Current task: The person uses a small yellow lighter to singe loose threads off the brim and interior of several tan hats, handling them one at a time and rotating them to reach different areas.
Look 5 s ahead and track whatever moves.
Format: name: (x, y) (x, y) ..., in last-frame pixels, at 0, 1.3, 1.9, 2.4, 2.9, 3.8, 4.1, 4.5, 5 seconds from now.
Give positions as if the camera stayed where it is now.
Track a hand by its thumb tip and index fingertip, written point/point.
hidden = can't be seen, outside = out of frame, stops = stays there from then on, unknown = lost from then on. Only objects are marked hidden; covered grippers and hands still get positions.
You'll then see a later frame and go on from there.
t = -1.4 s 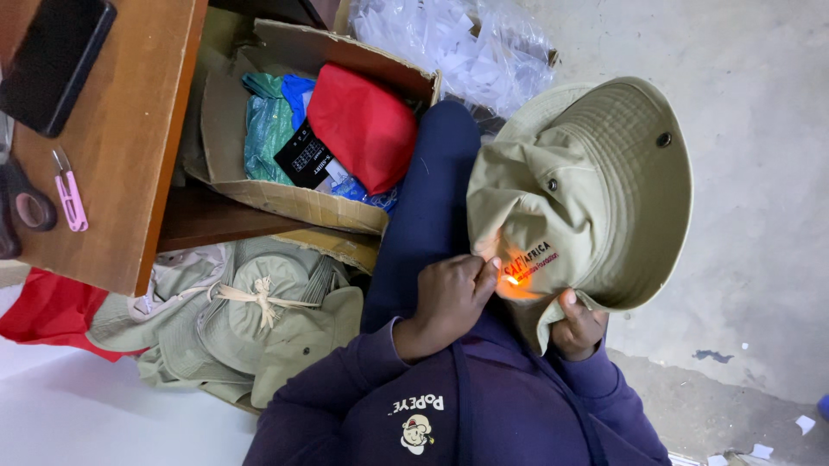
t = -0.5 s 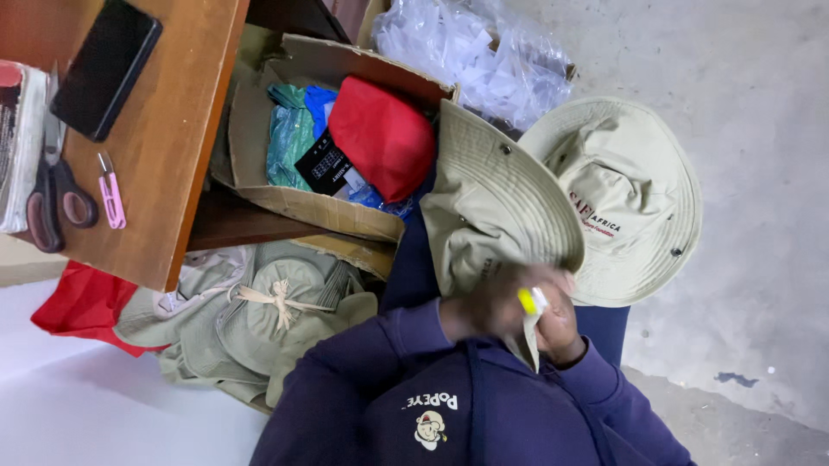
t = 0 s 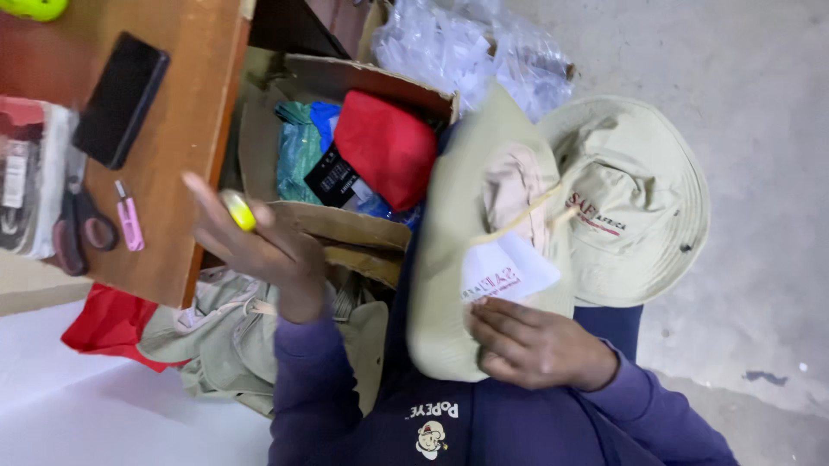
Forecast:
yellow lighter: (237, 210) (172, 188) stops
tan brimmed hat with logo: (492, 239) (434, 240) (431, 231) (436, 245) (430, 194) (438, 221) (436, 255) (440, 238) (455, 230)
white embroidery backing paper: (508, 269) (475, 272) (477, 274) (491, 265) (447, 260) (487, 251) (457, 256) (471, 246) (472, 270)
left hand: (251, 210)/(207, 183) (468, 259)/(456, 254) (477, 258)/(475, 256) (483, 285)/(485, 278) (391, 260)/(423, 255) (460, 226)/(460, 239) (431, 236)/(431, 248) (462, 236)/(448, 237) (464, 270)/(477, 262)
right hand: (482, 359)/(492, 345) (472, 252)/(464, 239) (489, 240)/(487, 246) (500, 213)/(492, 220) (492, 201)/(488, 198) (533, 226)/(524, 226) (522, 249)/(524, 250) (491, 245)/(501, 256) (504, 293)/(499, 273)

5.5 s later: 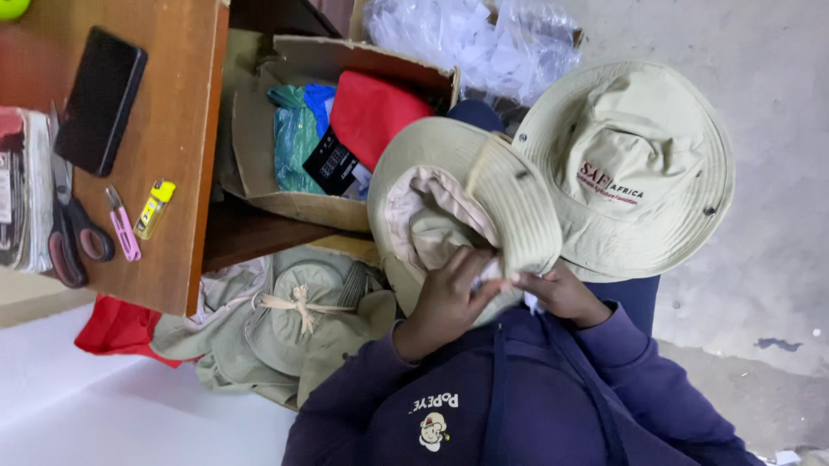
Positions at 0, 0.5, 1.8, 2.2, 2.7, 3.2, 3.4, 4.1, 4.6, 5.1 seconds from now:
tan brimmed hat with logo: (460, 217) (467, 224) (504, 212) (509, 226) (518, 220) (535, 228) (535, 208) (522, 265) (557, 278) (492, 285)
white embroidery backing paper: (488, 272) (493, 279) (484, 291) (494, 298) (493, 300) (317, 231) (445, 256) (430, 32) hidden hidden
left hand: (504, 284)/(496, 258) (489, 273)/(494, 269) (497, 325)/(488, 280) (414, 292)/(430, 281) (503, 328)/(483, 271) (317, 203)/(319, 202) (450, 213)/(469, 209) (438, 38)/(441, 34) (464, 41)/(462, 18) (424, 243)/(434, 207)
right hand: (526, 293)/(508, 273) (522, 294)/(537, 248) (520, 295)/(514, 287) (554, 302)/(547, 297) (534, 298)/(542, 279) (533, 312)/(536, 303) (558, 259)/(549, 274) (514, 229)/(499, 198) (530, 258)/(510, 236) (664, 178)/(672, 159)

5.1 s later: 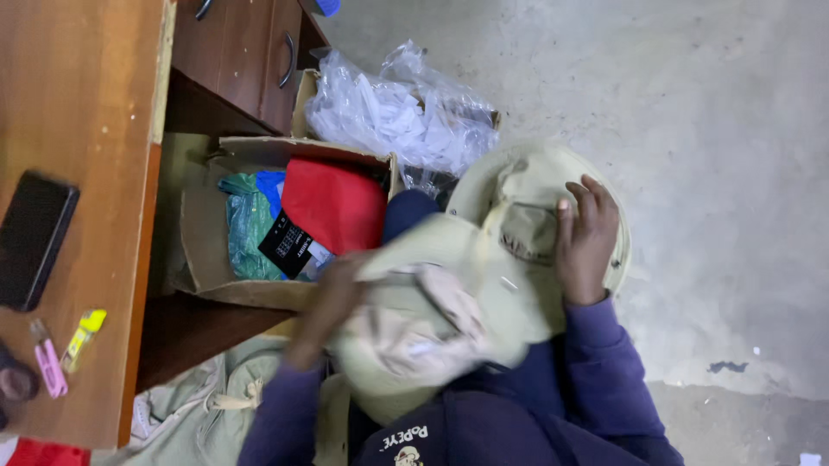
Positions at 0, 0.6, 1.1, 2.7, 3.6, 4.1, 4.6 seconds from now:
tan brimmed hat with logo: (434, 317) (312, 371) (297, 361) stops
tan brimmed hat with logo: (538, 227) (535, 211) (536, 257) (493, 263) (488, 257) (479, 256) (475, 256)
left hand: (375, 288)/(381, 253) (274, 352)/(276, 322) (464, 312)/(495, 300) (499, 333)/(515, 318) (424, 280)/(421, 281) (462, 303)/(461, 303) (463, 308)/(455, 277)
right hand: (559, 206)/(563, 190) (509, 289)/(504, 273) (536, 365)/(521, 348) (546, 268)/(511, 281) (528, 264)/(493, 261) (523, 275)/(493, 278) (514, 276)/(491, 271)

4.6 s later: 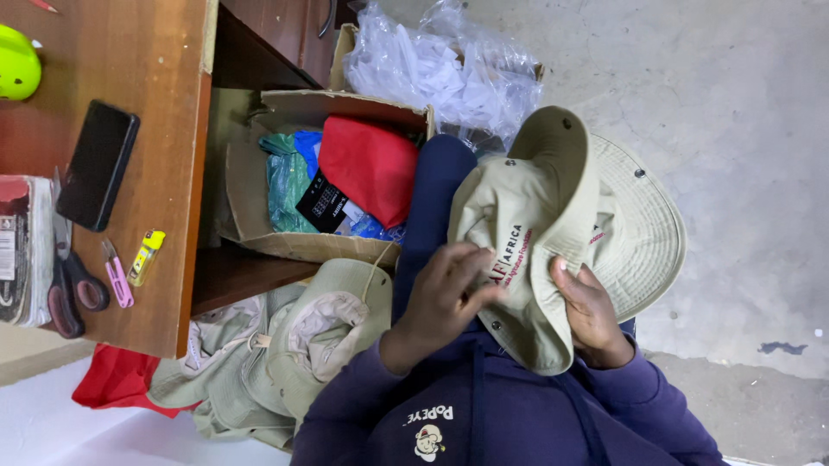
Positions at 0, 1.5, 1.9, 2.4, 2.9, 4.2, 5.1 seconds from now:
tan brimmed hat with logo: (527, 238) (536, 237) (548, 238) stops
pink thread snips: (118, 276) (72, 253) (463, 304) (477, 280) (488, 273) (496, 276) (502, 275)
left hand: (498, 290)/(492, 257) (87, 278)/(91, 278) (476, 317)/(467, 285) (490, 297)/(480, 274) (494, 289)/(489, 268) (493, 297)/(494, 271) (496, 293)/(502, 273)
right hand: (557, 258)/(530, 251) (548, 269)/(524, 263) (567, 267)/(530, 254) (566, 270)/(527, 258) (570, 269)/(534, 255) (568, 274)/(545, 262) (561, 270)/(539, 261)

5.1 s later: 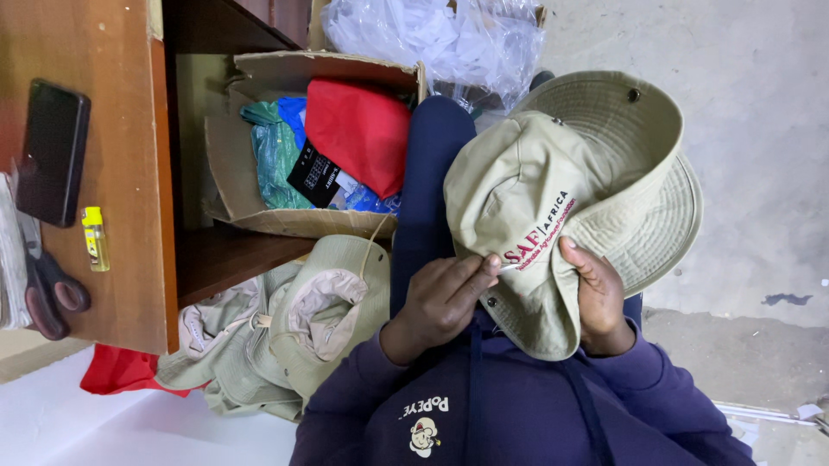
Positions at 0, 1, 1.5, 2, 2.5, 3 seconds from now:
pink thread snips: (499, 267) (492, 266) (480, 268) (489, 265) stops
left hand: (493, 279)/(500, 258) (488, 282)/(490, 254) (483, 279)/(490, 248) (487, 274)/(491, 254) (465, 272)/(491, 254) (470, 267)/(491, 249)

